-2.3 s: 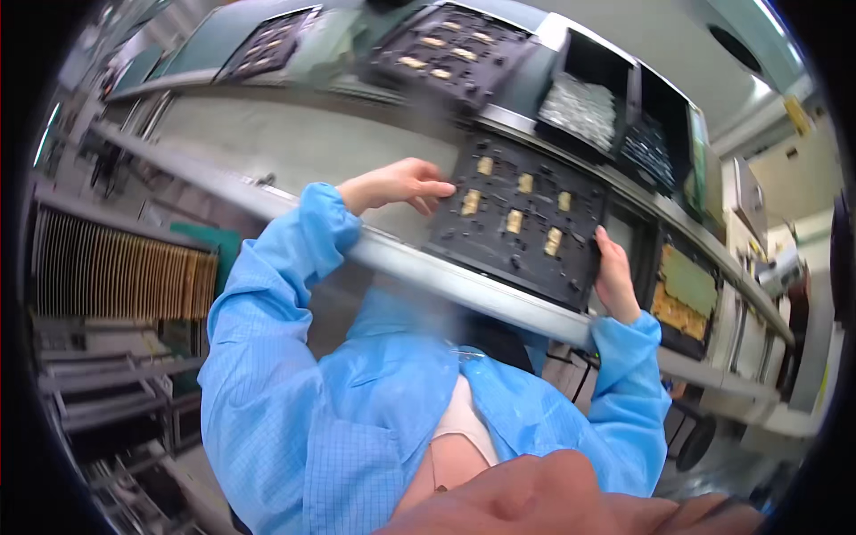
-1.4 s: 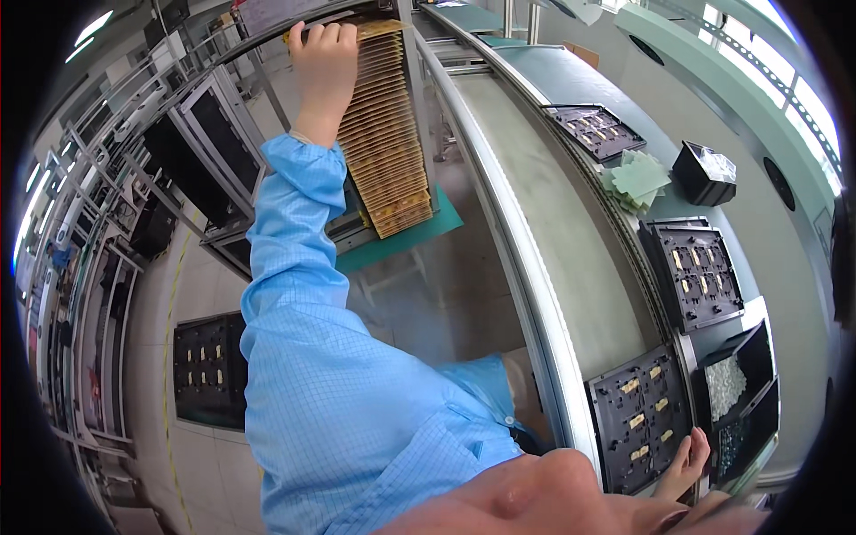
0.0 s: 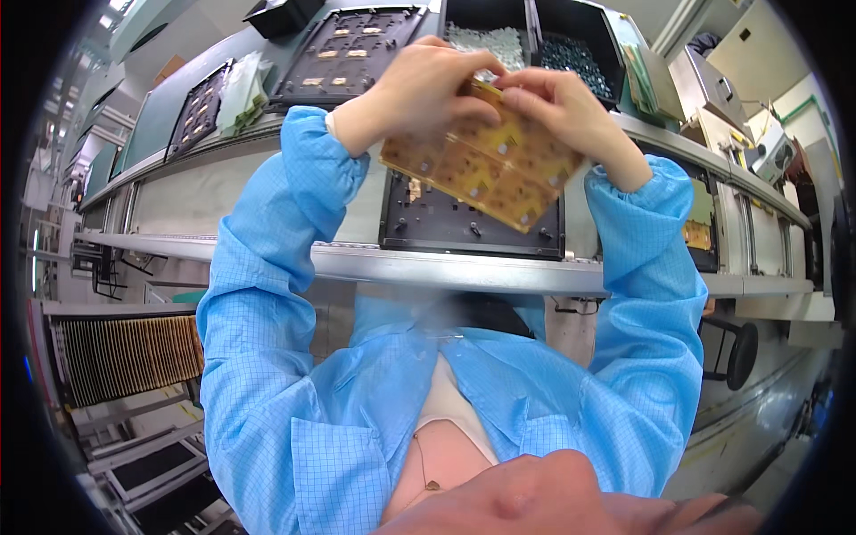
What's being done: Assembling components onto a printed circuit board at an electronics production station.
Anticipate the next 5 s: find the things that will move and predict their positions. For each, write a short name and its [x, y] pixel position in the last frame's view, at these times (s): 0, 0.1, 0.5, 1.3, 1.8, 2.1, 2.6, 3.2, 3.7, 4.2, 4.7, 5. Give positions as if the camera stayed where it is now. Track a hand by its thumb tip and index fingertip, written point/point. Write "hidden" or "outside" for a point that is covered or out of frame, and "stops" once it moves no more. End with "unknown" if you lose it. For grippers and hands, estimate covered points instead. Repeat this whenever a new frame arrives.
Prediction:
yellow circuit board panel: [481, 158] [468, 144] [472, 158] [448, 160] [419, 166] stops
left hand: [482, 107]/[502, 70] [470, 101]/[470, 79] [469, 126]/[460, 110] [401, 172]/[401, 152] [368, 180]/[368, 157] [348, 119]/[343, 120] [349, 123]/[351, 118] [339, 230]/[330, 218] [334, 221]/[336, 220] [335, 225]/[333, 220] [341, 202]/[340, 197] [421, 223]/[408, 204]
right hand: [508, 100]/[497, 87] [523, 89]/[520, 74] [557, 138]/[553, 128] [512, 189]/[510, 169] [472, 188]/[477, 164] [468, 185]/[472, 159] [422, 202]/[417, 168] [498, 237]/[497, 219] [517, 230]/[511, 224] [510, 216]/[501, 210] [505, 213]/[497, 207] [506, 121]/[508, 113]

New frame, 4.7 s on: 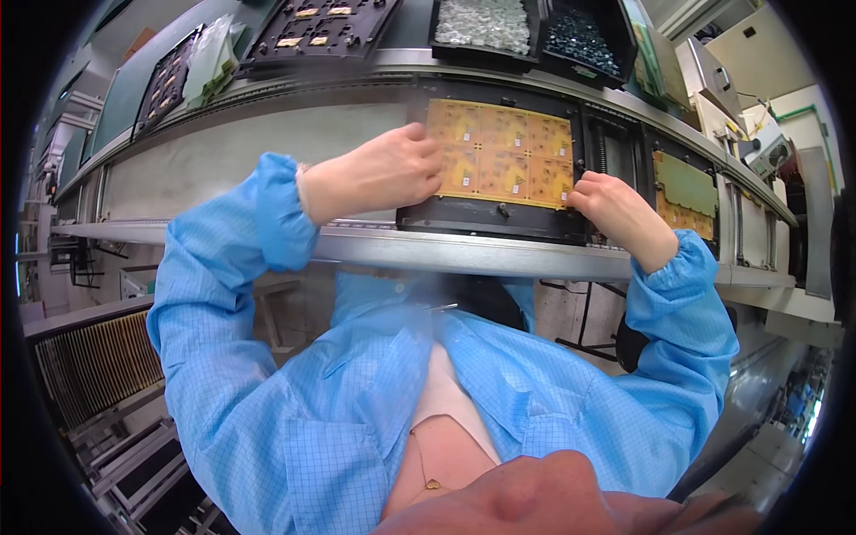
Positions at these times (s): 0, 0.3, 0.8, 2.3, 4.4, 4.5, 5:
left hand: [417, 183]/[417, 177] [507, 212]/[494, 191] [511, 200]/[495, 197] [458, 81]/[445, 75] [474, 119]/[477, 111] [474, 116]/[476, 109] [483, 114]/[487, 105]
right hand: [583, 207]/[575, 201] [583, 115]/[584, 108] [576, 116]/[585, 116] [547, 97]/[559, 96] [524, 133]/[517, 121] stops

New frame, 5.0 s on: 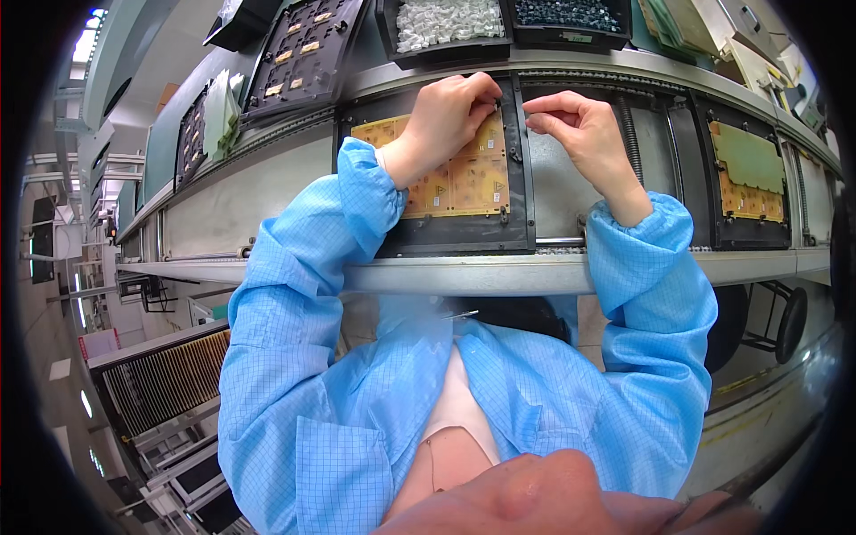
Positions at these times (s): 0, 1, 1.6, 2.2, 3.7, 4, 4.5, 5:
small white connector: hidden hidden hidden hidden [412, 97] [476, 139] hidden hidden
left hand: [491, 105]/[493, 95] [501, 108]/[498, 97] [485, 74]/[483, 73] [476, 43]/[459, 36] [424, 99]/[424, 87] [476, 140]/[482, 131] [516, 152]/[518, 145] [520, 157]/[519, 150]
right hand: [535, 116]/[527, 105] [538, 117]/[528, 106] [548, 115]/[540, 103] [550, 119]/[542, 103] [550, 44]/[537, 33] [566, 7]/[560, 2] [563, 7]/[565, 9] [562, 23]/[556, 18]

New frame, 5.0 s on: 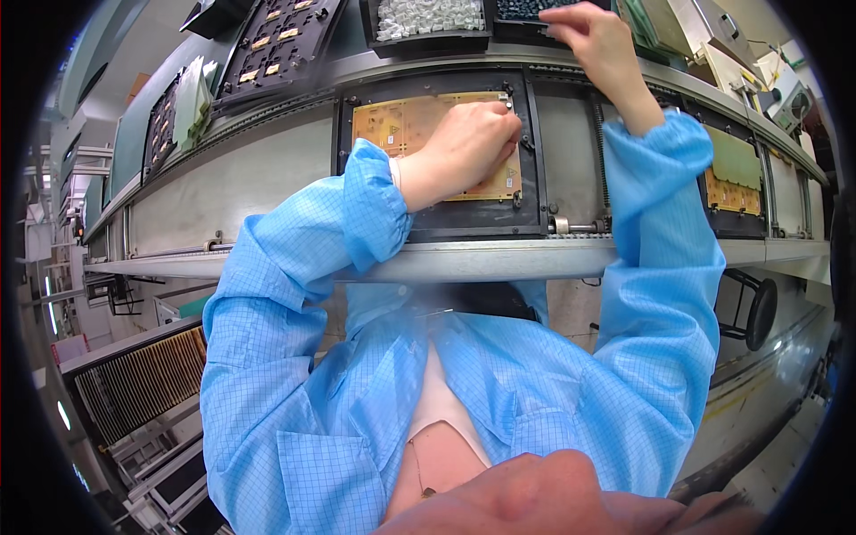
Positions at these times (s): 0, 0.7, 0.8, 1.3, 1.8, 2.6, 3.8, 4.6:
small dark capacitor: [543, 23] [550, 155] [544, 156] [523, 149] [523, 151] [527, 150] [519, 151] [519, 151]
small white connector: hidden hidden hidden hidden hidden hidden [393, 112] [460, 96]
left hand: [508, 145]/[507, 140] [452, 21]/[448, 21] [452, 19]/[448, 19] [447, 19]/[441, 19] [420, 40]/[417, 40] [413, 48]/[412, 49] [406, 114]/[418, 106] [459, 100]/[460, 93]
right hand: [557, 25]/[552, 20] [569, 157]/[556, 143] [565, 158]/[557, 142] [551, 149]/[551, 142] [553, 145]/[556, 140] [556, 142]/[567, 143] [553, 4]/[554, 0] [506, 96]/[503, 90]

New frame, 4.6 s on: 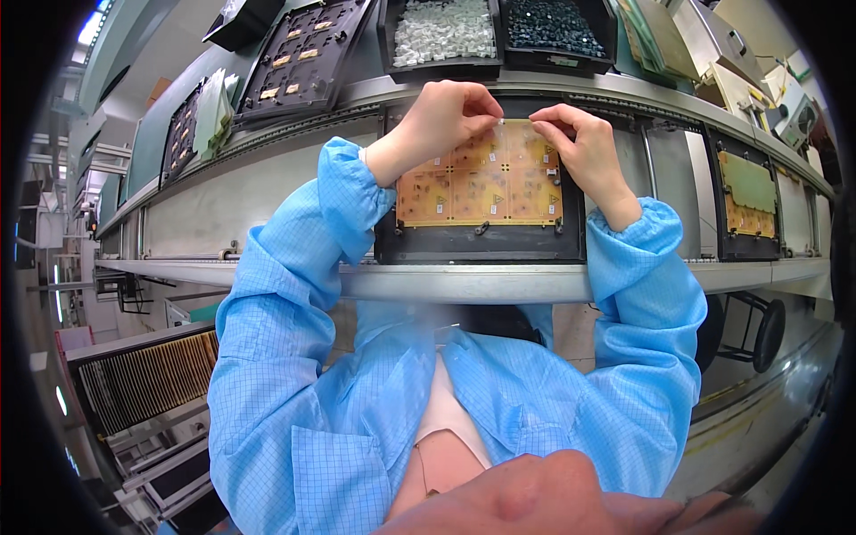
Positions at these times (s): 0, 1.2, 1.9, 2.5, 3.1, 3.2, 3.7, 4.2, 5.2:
small dark capacitor: [531, 120] [535, 109] [529, 112] [514, 116] [486, 120] [483, 123] [475, 126] [468, 114] [491, 132]
small white connector: hidden hidden hidden hidden [428, 66] [415, 89] [399, 111] [391, 132] [451, 158]
left hand: [495, 123]/[495, 116] [494, 119]/[492, 110] [492, 120]/[488, 116] [468, 51]/[462, 44] [456, 63]/[456, 57] [446, 86]/[449, 80] [441, 110]/[443, 106] [432, 132]/[435, 127] [478, 163]/[479, 155]
right hand: [540, 122]/[536, 115] [538, 107]/[527, 104] [532, 110]/[522, 108] [548, 121]/[535, 111] [533, 124]/[528, 118] [533, 125]/[530, 118] [535, 127]/[531, 120] [523, 115]/[522, 107] [546, 36]/[549, 31]

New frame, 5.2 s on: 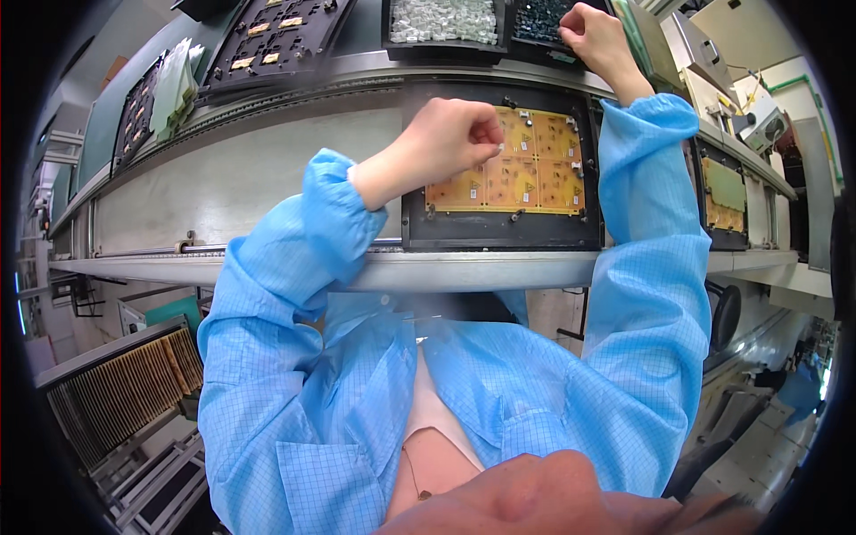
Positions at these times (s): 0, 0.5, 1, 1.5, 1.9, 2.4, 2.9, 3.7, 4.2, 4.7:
small white connector: [500, 147] [529, 156] [536, 158] [542, 161] stops
small dark capacitor: hidden [568, 111] [566, 108] [561, 158] [554, 166] [547, 168] [545, 167] [552, 171] stops
small white connector: hidden hidden hidden hidden hidden hidden hidden [468, 113] [488, 108] [495, 107]
left hand: [493, 150]/[492, 142] [509, 152]/[510, 150] [514, 152]/[512, 152] [439, 29]/[421, 25] [449, 40]/[437, 37] [452, 28]/[448, 25] [450, 43]/[450, 37] [467, 116]/[469, 109] [483, 106]/[480, 101] [485, 105]/[485, 101]
right hand: [559, 29]/[562, 25] [564, 108]/[570, 103] [564, 110]/[569, 106] [568, 161]/[566, 153] [561, 170]/[557, 160] [561, 171]/[556, 161] [562, 171]/[556, 162] [557, 18]/[558, 14] [542, 84]/[541, 77] [541, 96]/[539, 89]

